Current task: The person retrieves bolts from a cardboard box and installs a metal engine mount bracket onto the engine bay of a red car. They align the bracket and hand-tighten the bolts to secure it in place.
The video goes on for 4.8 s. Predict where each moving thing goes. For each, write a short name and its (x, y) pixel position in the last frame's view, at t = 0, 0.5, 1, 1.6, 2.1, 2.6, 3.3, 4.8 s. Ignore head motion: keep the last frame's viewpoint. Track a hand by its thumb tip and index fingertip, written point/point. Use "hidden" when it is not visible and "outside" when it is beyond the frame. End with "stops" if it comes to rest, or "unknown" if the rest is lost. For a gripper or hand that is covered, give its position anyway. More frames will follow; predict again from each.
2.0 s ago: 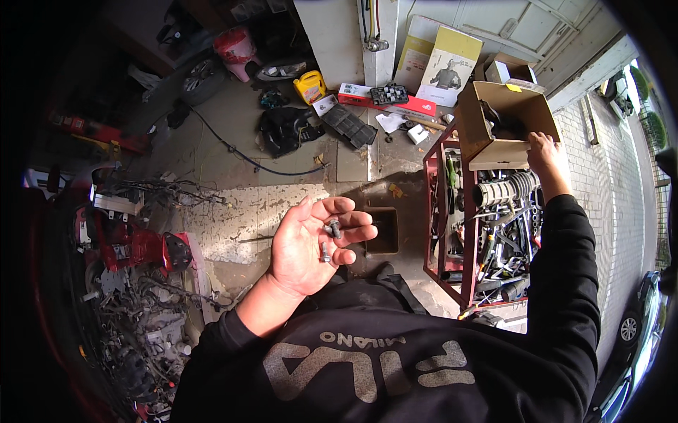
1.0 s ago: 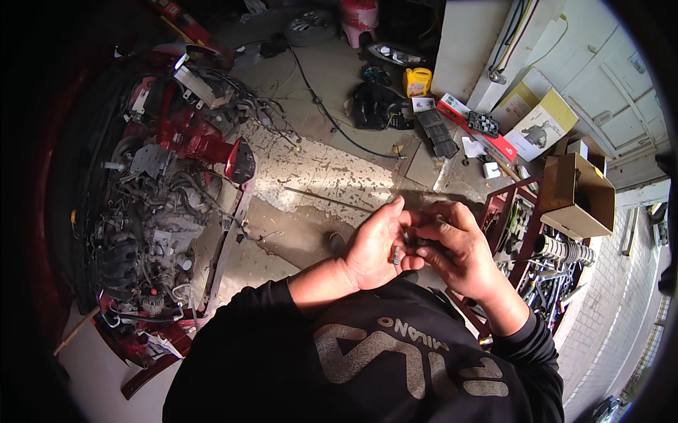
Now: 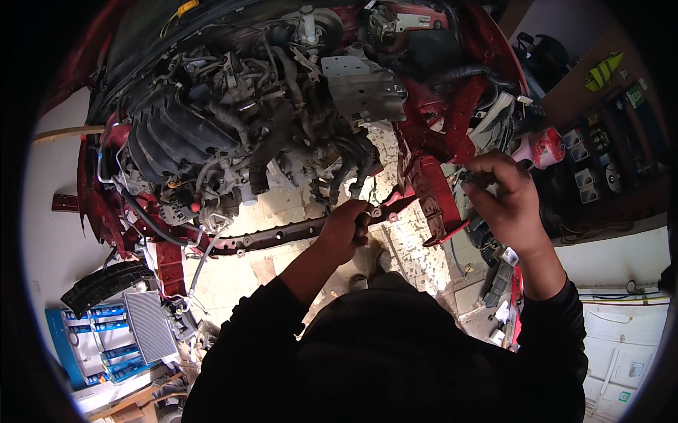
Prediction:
left hand: (363, 204)/(368, 210) (335, 104)/(336, 115) (349, 113)/(345, 116) (346, 107)/(344, 110) (349, 109)/(349, 112) (356, 110)/(354, 109) (359, 116)/(356, 115) (362, 111)/(356, 110)
right hand: (469, 189)/(471, 170) (403, 107)/(396, 99) (406, 122)/(398, 116) (401, 108)/(401, 104) (398, 117)/(400, 113) (386, 116)/(381, 110) (383, 125)/(380, 119) (378, 118)/(380, 114)

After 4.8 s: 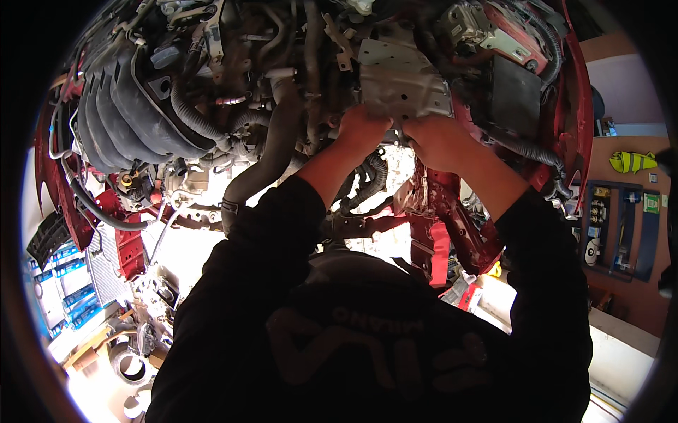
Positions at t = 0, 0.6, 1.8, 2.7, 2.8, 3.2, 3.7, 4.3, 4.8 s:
left hand: (391, 120)/(382, 112) (391, 120)/(379, 116) (399, 162)/(404, 152) stops

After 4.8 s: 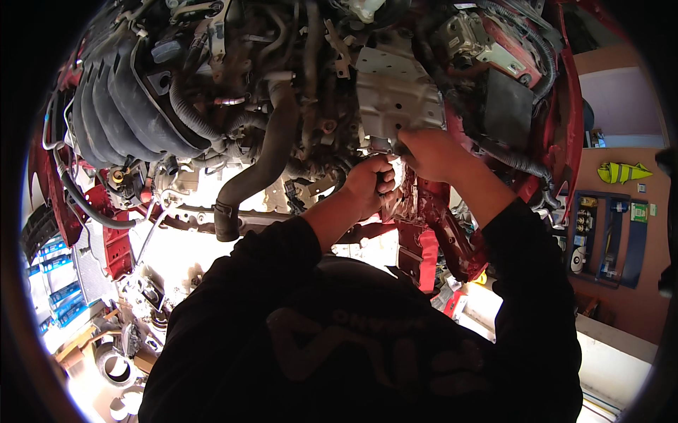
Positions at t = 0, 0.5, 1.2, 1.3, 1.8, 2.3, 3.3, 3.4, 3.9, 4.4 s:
gray metal mount bracket: (398, 96) (398, 96) (398, 97) (398, 98) (397, 97) (395, 104) (393, 104) (392, 104) (394, 106) (415, 86)
left hand: (388, 165)/(395, 159) (390, 166)/(394, 159) (388, 167)/(395, 159) (389, 167)/(394, 161) (398, 154)/(390, 165) (399, 154)/(386, 168) (394, 159)/(389, 166) (395, 159)/(390, 165) (394, 163)/(390, 173) (377, 92)/(396, 121)
right hand: (406, 152)/(405, 142) (403, 155)/(406, 148) (408, 149)/(413, 144) (417, 149)/(424, 142) (410, 156)/(424, 147) (392, 45)/(410, 45) (390, 29)/(405, 34) (388, 30)/(403, 34) (396, 44)/(407, 41) (384, 147)/(380, 133)

